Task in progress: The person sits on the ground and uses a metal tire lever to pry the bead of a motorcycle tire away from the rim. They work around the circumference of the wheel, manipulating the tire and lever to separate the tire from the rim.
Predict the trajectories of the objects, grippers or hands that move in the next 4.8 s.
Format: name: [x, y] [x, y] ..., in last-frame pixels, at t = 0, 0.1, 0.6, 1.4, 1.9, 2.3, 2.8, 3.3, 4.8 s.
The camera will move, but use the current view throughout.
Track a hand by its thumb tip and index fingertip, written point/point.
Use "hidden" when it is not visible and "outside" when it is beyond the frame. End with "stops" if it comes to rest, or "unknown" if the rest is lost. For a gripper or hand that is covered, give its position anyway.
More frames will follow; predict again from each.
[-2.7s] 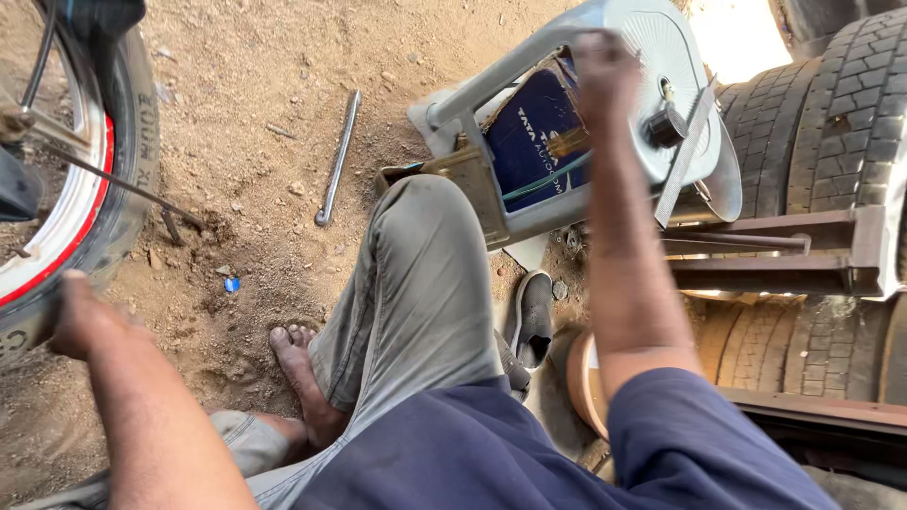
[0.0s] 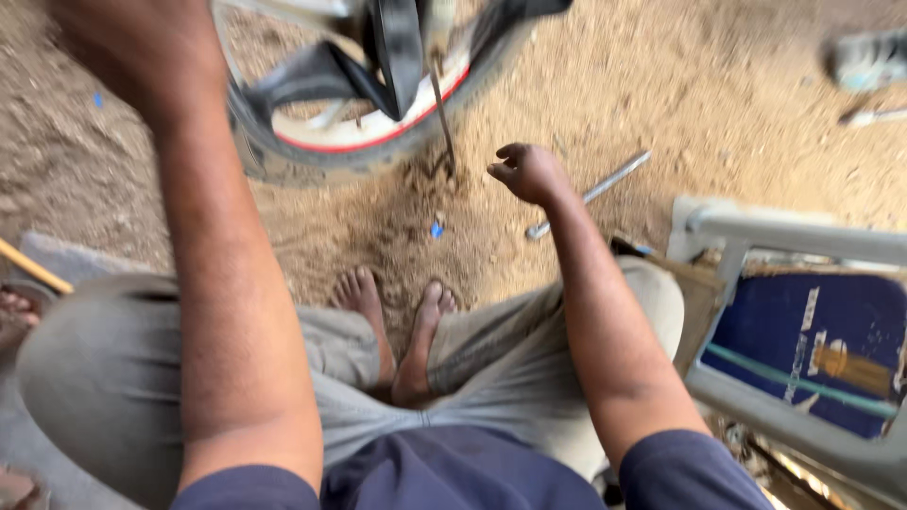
motorcycle wheel with black tire and red-striped rim: [368, 64] [345, 47] outside outside outside [361, 7] [311, 7] [351, 58] [352, 52]
black rubber inner tube: [376, 71] [376, 71] [393, 77] [373, 10] [378, 16] [360, 9] [325, 40] [337, 37] [405, 121]
left hand: outside outside outside [277, 117]/[204, 104] [281, 111]/[205, 83] [271, 0]/outside [254, 120]/[163, 123] [374, 202]/[354, 213] [350, 133]/[350, 164]
right hand: [490, 168]/[502, 152] [488, 135]/[495, 130] outside [341, 69]/[328, 75] [361, 49]/[323, 81] outside outside/[369, 12] [403, 74]/[350, 52] [374, 200]/[369, 176]

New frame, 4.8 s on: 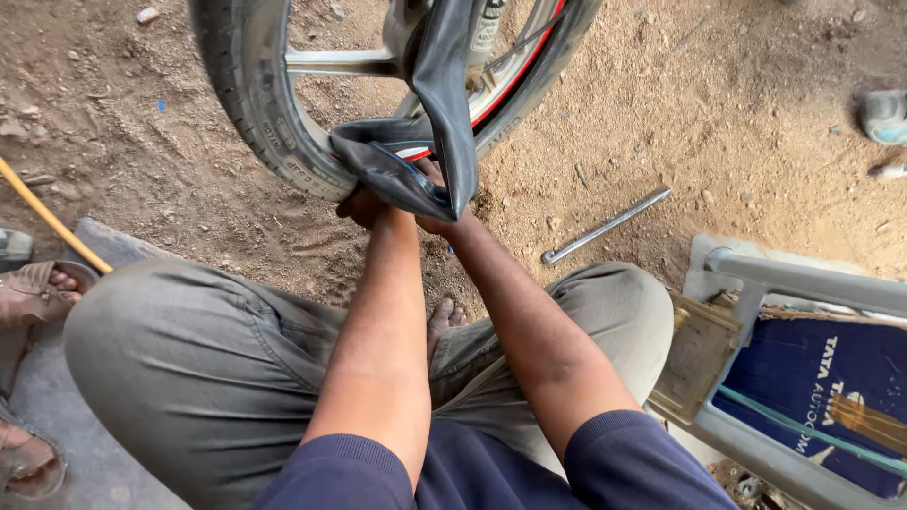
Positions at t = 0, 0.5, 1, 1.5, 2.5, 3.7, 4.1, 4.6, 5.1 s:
motorcycle wheel with black tire and red-striped rim: [397, 64] [397, 52] [391, 57] [388, 53] [386, 65] [380, 59] [389, 45] [403, 38] [435, 12]
black rubber inner tube: [439, 135] [431, 116] [363, 88] [409, 78] [435, 120] [424, 132] [428, 126] [421, 100] [366, 4]
left hand: [389, 139]/[385, 167] [386, 163]/[358, 190] [388, 176]/[346, 186] [389, 170]/[348, 188] [390, 170]/[349, 190] [384, 168]/[347, 191] [383, 159]/[350, 189] [376, 163]/[356, 189] [318, 40]/outside
right hand: [403, 200]/[401, 179] [381, 196]/[381, 151] [363, 24]/[364, 71] [383, 102]/[382, 89] [389, 157]/[391, 139] [401, 160]/[403, 142] [408, 156]/[409, 141] [451, 121]/[436, 114] outside

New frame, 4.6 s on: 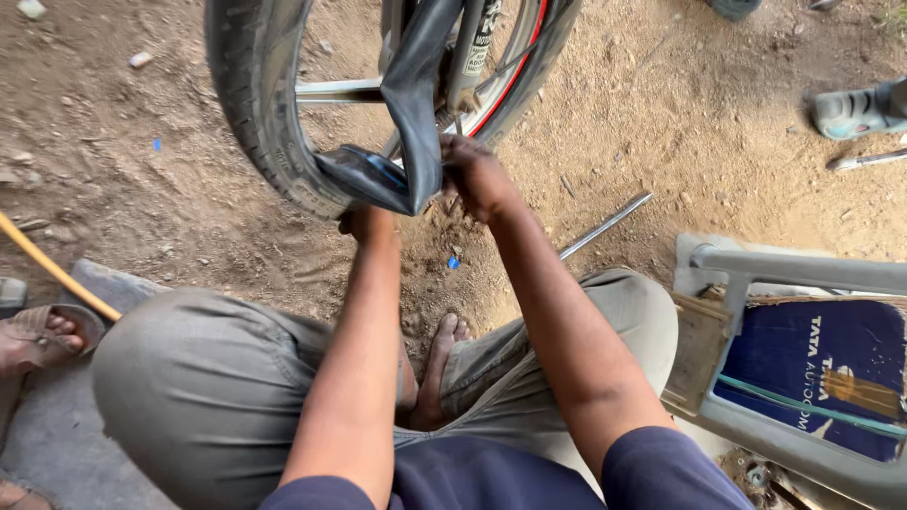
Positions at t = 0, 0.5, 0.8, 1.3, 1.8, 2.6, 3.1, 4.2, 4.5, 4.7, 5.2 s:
motorcycle wheel with black tire and red-striped rim: [390, 78] [429, 59] [397, 68] [382, 96] [395, 104] [386, 95] [394, 87] [376, 95] [367, 100] [364, 95] [349, 101]
black rubber inner tube: [411, 135] [361, 55] [343, 71] [337, 115] [363, 135] [361, 137] [355, 123] [356, 98] stops
left hand: [367, 194]/[348, 220] [313, 88]/[212, 58] [308, 70]/[196, 33] [305, 112]/[204, 93] [349, 190]/[327, 233] [359, 200]/[328, 227] [366, 203]/[336, 219] [406, 207]/[407, 179] [397, 206]/[395, 181] [398, 205]/[393, 195] [394, 209]/[385, 192]
right hand: [442, 153]/[426, 146] [402, 33]/[386, 9] [385, 133]/[390, 132] [335, 214]/[350, 163] [408, 218]/[395, 191] [416, 212]/[398, 199] [356, 172]/[350, 173] [503, 162]/[472, 142] [496, 162]/[461, 136] [486, 163]/[459, 141] [468, 173]/[466, 159]

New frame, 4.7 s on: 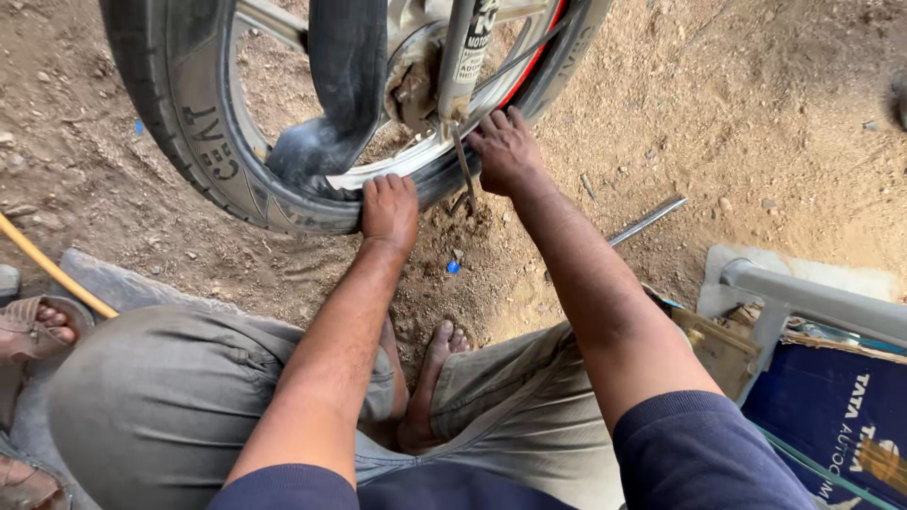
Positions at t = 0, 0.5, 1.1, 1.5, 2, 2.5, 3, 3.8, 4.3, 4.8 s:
motorcycle wheel with black tire and red-striped rim: [361, 78] [347, 82] [356, 79] [368, 59] [392, 65] [365, 59] [385, 70] [376, 86] [371, 78] [372, 62]
black rubber inner tube: [337, 99] [337, 99] [337, 99] [337, 99] [337, 99] [337, 99] [337, 99] [324, 129] [322, 124] [317, 118]
left hand: [400, 200]/[395, 189] [396, 204]/[387, 184] [402, 189]/[397, 180] [406, 205]/[399, 184] [254, 89]/[98, 83] [261, 37]/outside [290, 184]/[241, 167] [331, 177]/[340, 215] [333, 183]/[334, 231] [352, 198]/[322, 223]
right hand: [498, 159]/[469, 131] [479, 164]/[478, 148] [492, 143]/[482, 136] [484, 205]/[486, 195] [391, 242]/[398, 216] [363, 248]/[363, 211] [358, 256]/[371, 230] [390, 238]/[387, 190] [382, 224]/[379, 192] [403, 232]/[389, 205]

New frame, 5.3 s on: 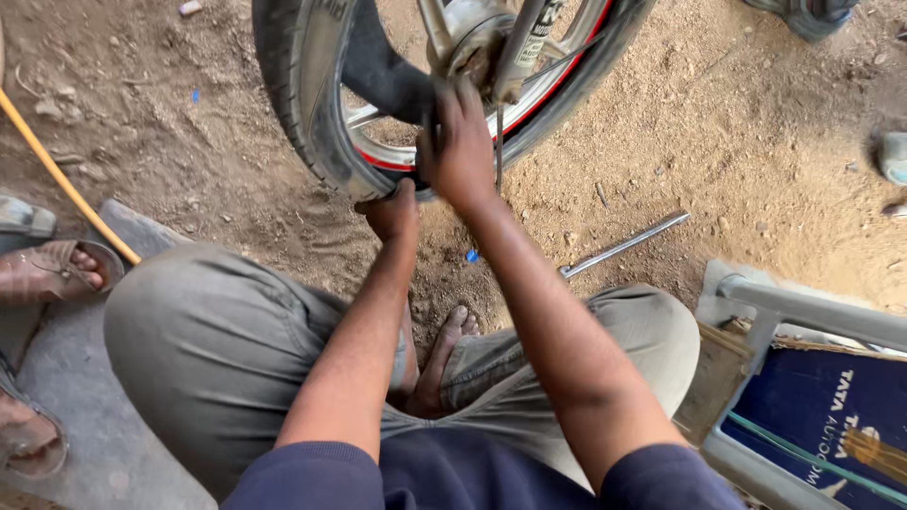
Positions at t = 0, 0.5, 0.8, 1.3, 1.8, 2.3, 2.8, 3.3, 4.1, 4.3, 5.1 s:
motorcycle wheel with black tire and red-striped rim: [446, 64] [458, 63] [463, 69] [455, 71] [455, 74] [437, 68] [451, 72] [432, 71] [438, 68] [432, 68] [422, 71]
black rubber inner tube: [390, 82] [369, 110] [374, 109] [372, 102] [372, 109] [366, 88] [375, 80] stops
left hand: [406, 188]/[365, 198] [410, 187]/[373, 197] [416, 187]/[373, 198] [416, 179]/[371, 196] [414, 175]/[372, 190] [408, 176]/[379, 186] [461, 198]/[451, 185] [437, 173]/[435, 155] [433, 181]/[432, 180] [438, 189]/[437, 185] [444, 175]/[436, 166]
right hand: [428, 120]/[440, 77] [402, 174]/[399, 158] [387, 133]/[382, 126] [383, 91]/[371, 139] [381, 141]/[386, 140] [360, 138]/[388, 170] [464, 202]/[477, 171] [461, 182]/[464, 146] [450, 181]/[454, 177] [444, 199]/[444, 165] [514, 128]/[529, 144]

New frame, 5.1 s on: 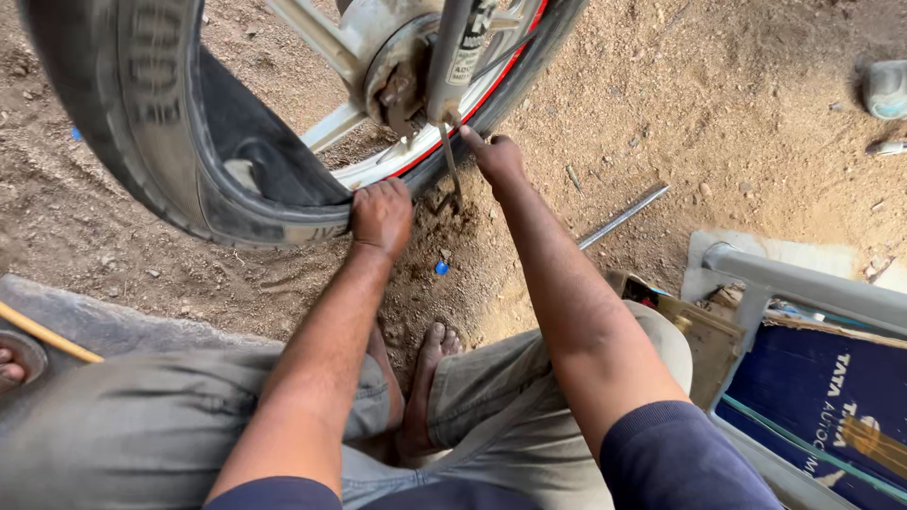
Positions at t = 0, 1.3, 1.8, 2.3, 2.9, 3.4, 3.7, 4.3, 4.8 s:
motorcycle wheel with black tire and red-striped rim: [347, 78] [372, 70] [363, 79] [377, 58] [401, 64] [387, 78] [386, 91] [379, 90] [372, 67]
black rubber inner tube: [269, 146] [315, 191] [312, 197] [304, 207] [285, 204] hidden hidden hidden hidden
left hand: [394, 195]/[383, 186] [300, 197]/[244, 231] [300, 194]/[261, 242] [323, 207]/[264, 229] [325, 205]/[266, 229] [312, 263]/[291, 252] [245, 229]/[285, 186] [252, 206]/[283, 165] [251, 223]/[265, 183]
right hand: [465, 133]/[485, 143] [340, 250]/[343, 192] [356, 252]/[345, 218] [353, 213]/[345, 177] [300, 183]/[315, 179] [315, 246]/[338, 180] [309, 266]/[332, 189] [310, 269]/[320, 211] [321, 268]/[324, 221]

